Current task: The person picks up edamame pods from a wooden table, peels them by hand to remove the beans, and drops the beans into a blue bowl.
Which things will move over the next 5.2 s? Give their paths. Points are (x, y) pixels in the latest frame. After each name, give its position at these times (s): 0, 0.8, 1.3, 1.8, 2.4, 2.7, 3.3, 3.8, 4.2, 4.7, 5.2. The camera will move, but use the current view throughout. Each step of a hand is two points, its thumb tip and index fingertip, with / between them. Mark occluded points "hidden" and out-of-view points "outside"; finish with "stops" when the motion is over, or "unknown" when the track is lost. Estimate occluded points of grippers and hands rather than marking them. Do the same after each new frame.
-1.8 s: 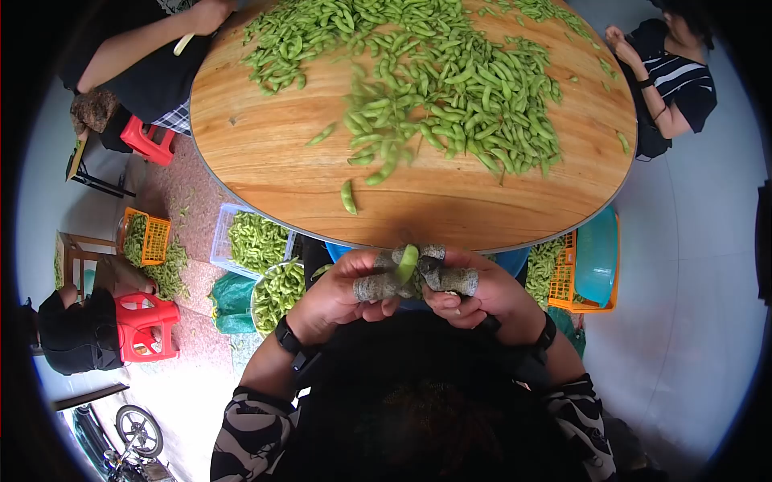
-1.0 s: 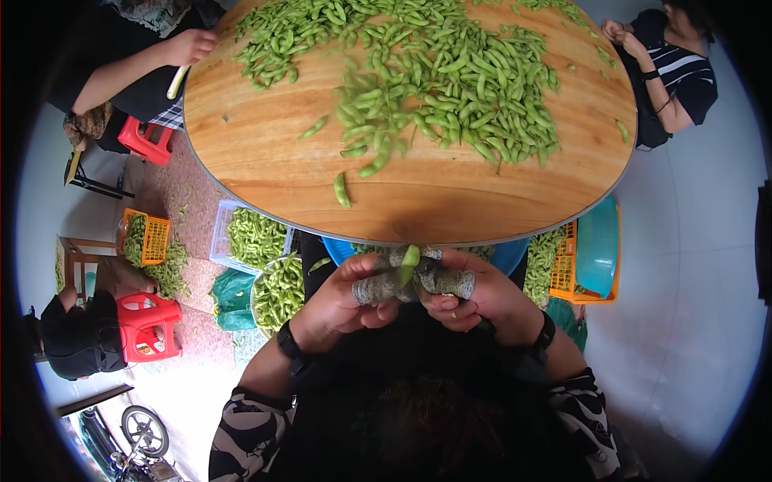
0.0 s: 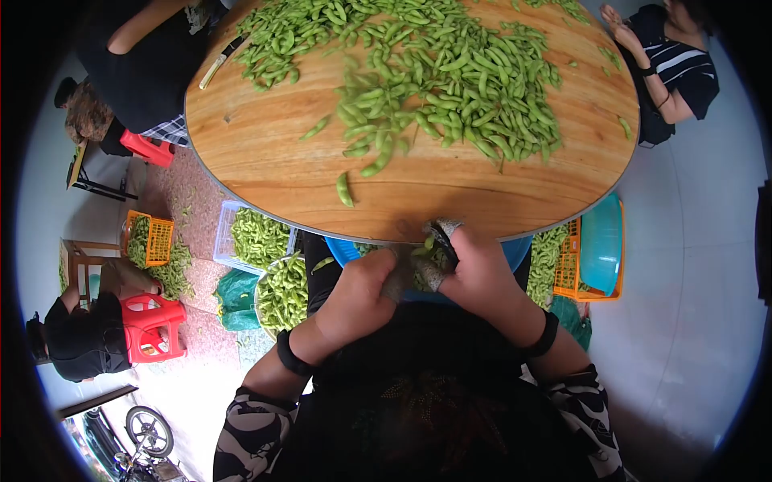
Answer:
small metal blade: (439, 239) (344, 183) (405, 236) (415, 245) (424, 242) (431, 249) (439, 247) (445, 246) (445, 241) (442, 240) (429, 250)
green edamame pod: (345, 189) (353, 205) (360, 216) (393, 242) (406, 238) (413, 246) (415, 260) (414, 263) (428, 254) (419, 254) (410, 244)
left hand: (396, 282)/(396, 275) (324, 259)/(325, 241) (372, 245)/(380, 228) (384, 272)/(382, 256) (390, 263)/(393, 249) (395, 266)/(400, 258) (404, 268)/(417, 272) (395, 259)/(415, 268) (421, 271)/(428, 266) (404, 280)/(417, 271) (395, 274)/(404, 268)
right hand: (431, 267)/(437, 231) (357, 212)/(361, 193) (400, 255)/(391, 219) (420, 264)/(404, 254) (417, 252)/(403, 243) (424, 262)/(406, 254) (430, 253)/(420, 242) (426, 268)/(426, 247) (430, 265)/(430, 241) (434, 262)/(436, 235) (426, 270)/(426, 236)

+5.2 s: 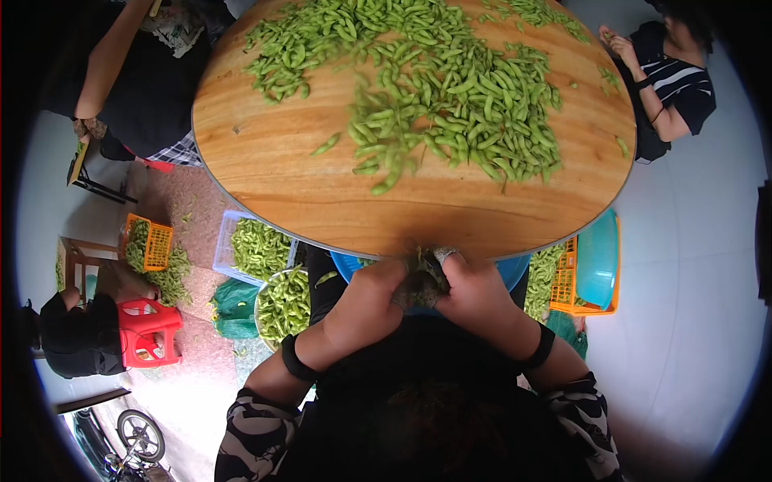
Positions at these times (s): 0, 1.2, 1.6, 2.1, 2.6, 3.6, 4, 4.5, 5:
small metal blade: (435, 268) (426, 215) (430, 251) (430, 259) (438, 270) (438, 275) (438, 276) (422, 275) (423, 263)
green edamame pod: (385, 184) (412, 248) (409, 238) (413, 253) (420, 268) (424, 290) (416, 290) (406, 288) (397, 285)
left hand: (403, 289)/(412, 284) (390, 261)/(394, 239) (400, 267)/(407, 257) (401, 276)/(404, 267) (417, 281)/(410, 269) (399, 310)/(409, 304) (397, 316)/(407, 312) (396, 274)/(404, 271) (394, 271)/(401, 280)
right hand: (432, 286)/(433, 254) (413, 244)/(414, 234) (439, 281)/(419, 261) (431, 276)/(413, 248) (438, 286)/(420, 271) (429, 305)/(431, 266) (433, 302)/(443, 277) (417, 286)/(418, 263) (413, 280)/(419, 251)

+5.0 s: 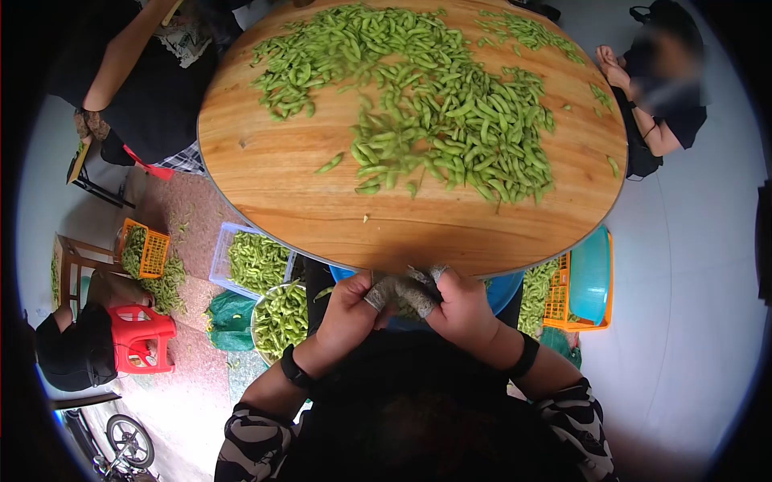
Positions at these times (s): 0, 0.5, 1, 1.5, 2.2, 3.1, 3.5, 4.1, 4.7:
small metal blade: (421, 278) (419, 276) (409, 290) (424, 261) (427, 291) (438, 285) (429, 297) (421, 199) (429, 252)
green edamame pod: (330, 163) (330, 163) (328, 165) (404, 255) (407, 291) (422, 294) (404, 297) hidden hidden
green edamame pod: (413, 188) (413, 188) (413, 188) (413, 188) (413, 188) (413, 188) (413, 188) (415, 187) (405, 263)
left hand: (394, 286)/(400, 295) (381, 303)/(384, 294) (312, 199)/(309, 185) (395, 273)/(397, 255) (400, 308)/(409, 295) (417, 317)/(420, 313) (407, 317)/(403, 317) (308, 334)/(292, 323) (405, 275)/(410, 280)
right hand: (411, 294)/(417, 267) (415, 297)/(425, 273) (410, 303)/(412, 279) (427, 286)/(417, 257) (430, 306)/(405, 291) (437, 301)/(449, 284) (421, 311)/(433, 298) (419, 212)/(428, 201) (427, 276)/(422, 253)

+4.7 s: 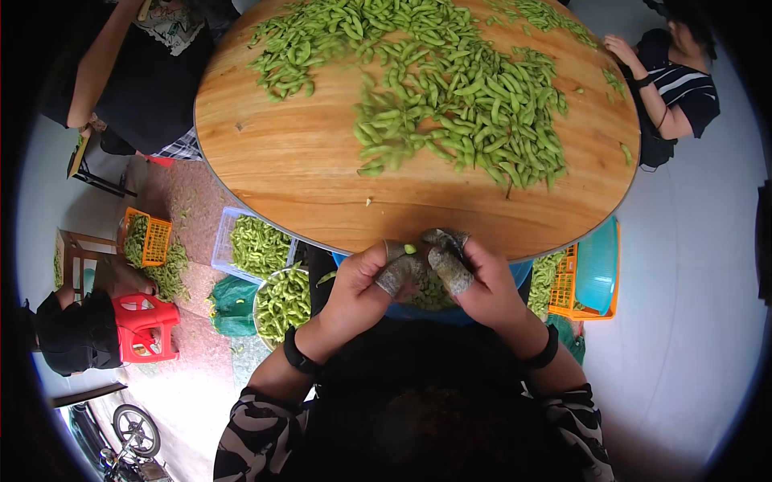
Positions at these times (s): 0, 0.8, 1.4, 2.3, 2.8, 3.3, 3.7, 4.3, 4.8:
small metal blade: (437, 239) (438, 282) (447, 257) (436, 279) (430, 270) (435, 274) (434, 279) (443, 255) (448, 253)
green edamame pod: (410, 249) (415, 278) (425, 277) (413, 271) (413, 266) (415, 270) (415, 278) hidden hidden
left hand: (410, 264)/(416, 269) (400, 294)/(417, 299) (426, 297)/(429, 293) (401, 288)/(411, 289) (408, 292)/(410, 288) (423, 281)/(427, 281) (399, 274)/(411, 300) (421, 289)/(436, 301) (407, 280)/(419, 296)
right hand: (434, 265)/(429, 240) (437, 298)/(417, 276) (433, 281)/(423, 262) (442, 308)/(424, 278) (429, 290)/(409, 270) (434, 292)/(419, 261) (437, 291)/(421, 260) (435, 284)/(435, 274) (431, 285)/(423, 269)

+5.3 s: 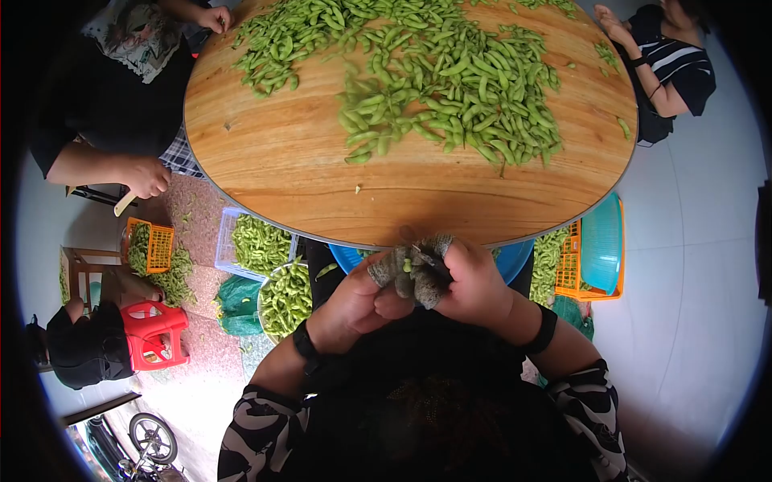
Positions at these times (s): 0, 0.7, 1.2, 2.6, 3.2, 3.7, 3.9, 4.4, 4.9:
small metal blade: (428, 258) (423, 273) (382, 135) (428, 227) (435, 259) (437, 254) (453, 253) (421, 262) (414, 278)
green edamame pod: hidden hidden hidden (402, 225) (419, 259) (419, 247) (425, 256) hidden hidden
left hand: (391, 256)/(408, 271) (368, 271)/(362, 272) (305, 279)/(289, 263) (397, 251)/(407, 243) (405, 280)/(413, 263) (408, 270)/(407, 267) (408, 291)/(413, 284) (404, 300)/(414, 286) (323, 232)/(319, 222)
right hand: (413, 278)/(420, 247) (425, 284)/(425, 268) (389, 155)/(394, 137) (431, 256)/(428, 233) (440, 275)/(418, 253) (442, 270)/(432, 265) (441, 284)/(437, 251) (433, 292)/(434, 263) (418, 290)/(422, 274)

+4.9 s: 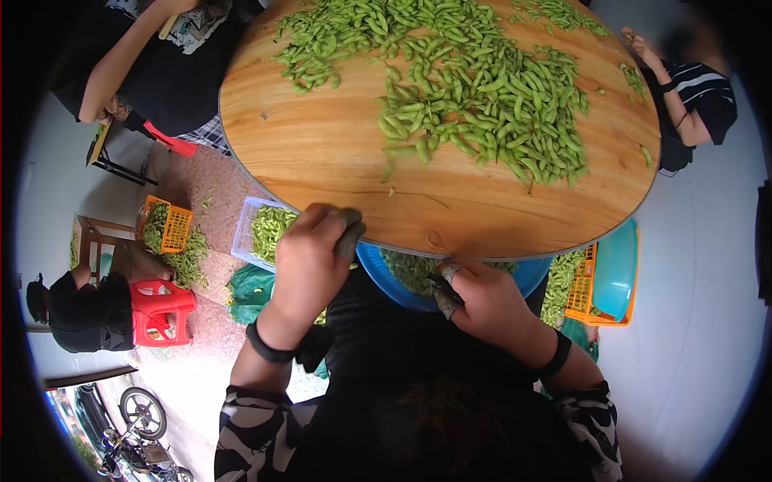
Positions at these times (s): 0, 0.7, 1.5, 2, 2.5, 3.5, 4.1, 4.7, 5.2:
small metal blade: (439, 282) (467, 261) (476, 258) (473, 259) (481, 278) (468, 273) (487, 282) (554, 294) (448, 180)
green edamame pod: (388, 170) (449, 251) (460, 256) (457, 254) hidden hidden hidden hidden hidden
left hand: (358, 229)/(355, 218) (441, 274)/(444, 259) (458, 269)/(455, 264) (445, 263)/(449, 262) (446, 292)/(454, 289) (340, 284)/(335, 264) (371, 268)/(356, 259) (428, 216)/(429, 204) (267, 256)/(260, 245)
right hand: (442, 294)/(447, 279) (471, 286)/(457, 250) (474, 272)/(454, 251) (470, 281)/(456, 253) (474, 293)/(479, 271) (474, 279)/(464, 263) (486, 290)/(483, 273) (552, 295)/(556, 288) (452, 197)/(460, 183)

